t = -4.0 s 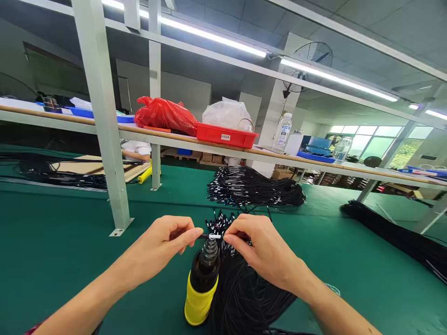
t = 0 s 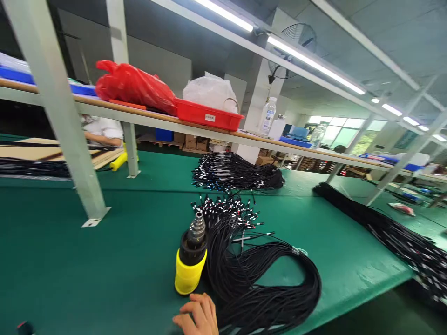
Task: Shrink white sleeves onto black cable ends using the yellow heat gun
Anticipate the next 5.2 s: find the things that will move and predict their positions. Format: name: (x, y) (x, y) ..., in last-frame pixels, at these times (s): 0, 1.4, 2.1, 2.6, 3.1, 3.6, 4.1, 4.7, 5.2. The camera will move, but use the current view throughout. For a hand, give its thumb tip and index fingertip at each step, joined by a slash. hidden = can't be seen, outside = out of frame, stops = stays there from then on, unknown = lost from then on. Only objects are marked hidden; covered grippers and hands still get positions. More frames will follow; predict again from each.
black cable with white sleeves: hidden hidden (196, 241) (199, 222) (199, 214) stops

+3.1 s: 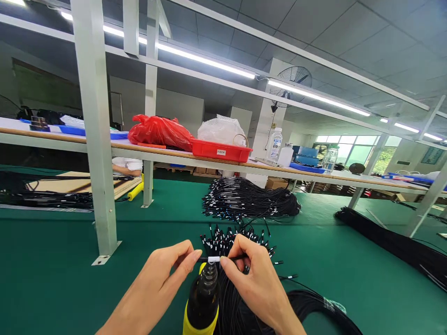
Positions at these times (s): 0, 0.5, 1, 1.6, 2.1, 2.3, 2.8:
left hand: (201, 250)/(180, 276) (204, 247)/(185, 270) (205, 249)/(194, 265) (199, 246)/(185, 273) (201, 247)/(194, 263) (201, 248)/(195, 258) (199, 249)/(186, 274)
right hand: (226, 259)/(234, 267) (225, 257)/(233, 264) (227, 254)/(227, 265) (228, 256)/(224, 266) (229, 258)/(223, 263) (228, 259)/(222, 263) (227, 258)/(223, 269)

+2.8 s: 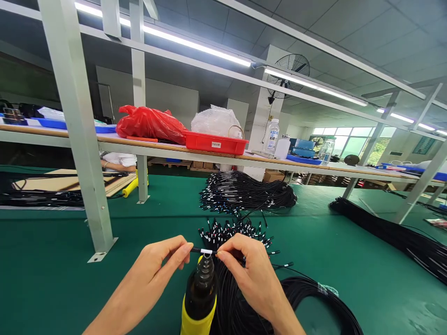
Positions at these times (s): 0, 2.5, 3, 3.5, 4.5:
black cable with white sleeves: (206, 251) (221, 310) outside (210, 286) (208, 253)
right hand: (223, 252)/(219, 263) (267, 296)/(273, 318) (223, 331)/(219, 310) (227, 282)/(232, 297) (218, 251)/(226, 263)

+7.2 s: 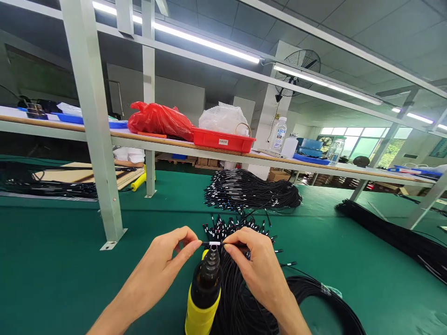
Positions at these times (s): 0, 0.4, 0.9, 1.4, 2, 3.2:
black cable with white sleeves: (214, 243) (214, 242) (213, 243) (211, 248) (210, 258) (215, 241)
left hand: (203, 239)/(194, 255) (201, 239)/(193, 254) (201, 240)/(195, 249) (197, 237)/(180, 269) (193, 250)/(193, 261) (205, 239)/(207, 243)
right hand: (230, 244)/(224, 250) (229, 245)/(224, 253) (227, 246)/(225, 256) (225, 243)/(225, 264) (228, 261)/(225, 274) (227, 239)/(226, 248)

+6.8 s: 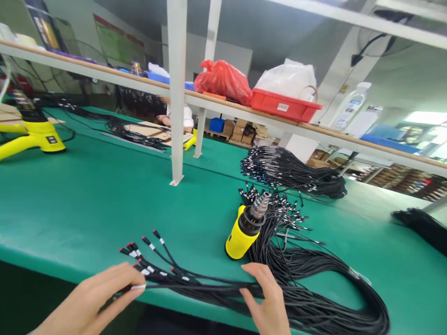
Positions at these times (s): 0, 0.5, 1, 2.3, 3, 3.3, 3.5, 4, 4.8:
black cable with white sleeves: hidden hidden (287, 204) (268, 188) stops

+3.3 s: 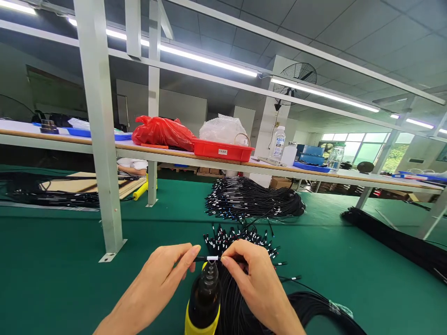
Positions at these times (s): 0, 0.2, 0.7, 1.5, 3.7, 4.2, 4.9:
black cable with white sleeves: (212, 258) (212, 257) (212, 255) (213, 255) hidden outside (213, 283)

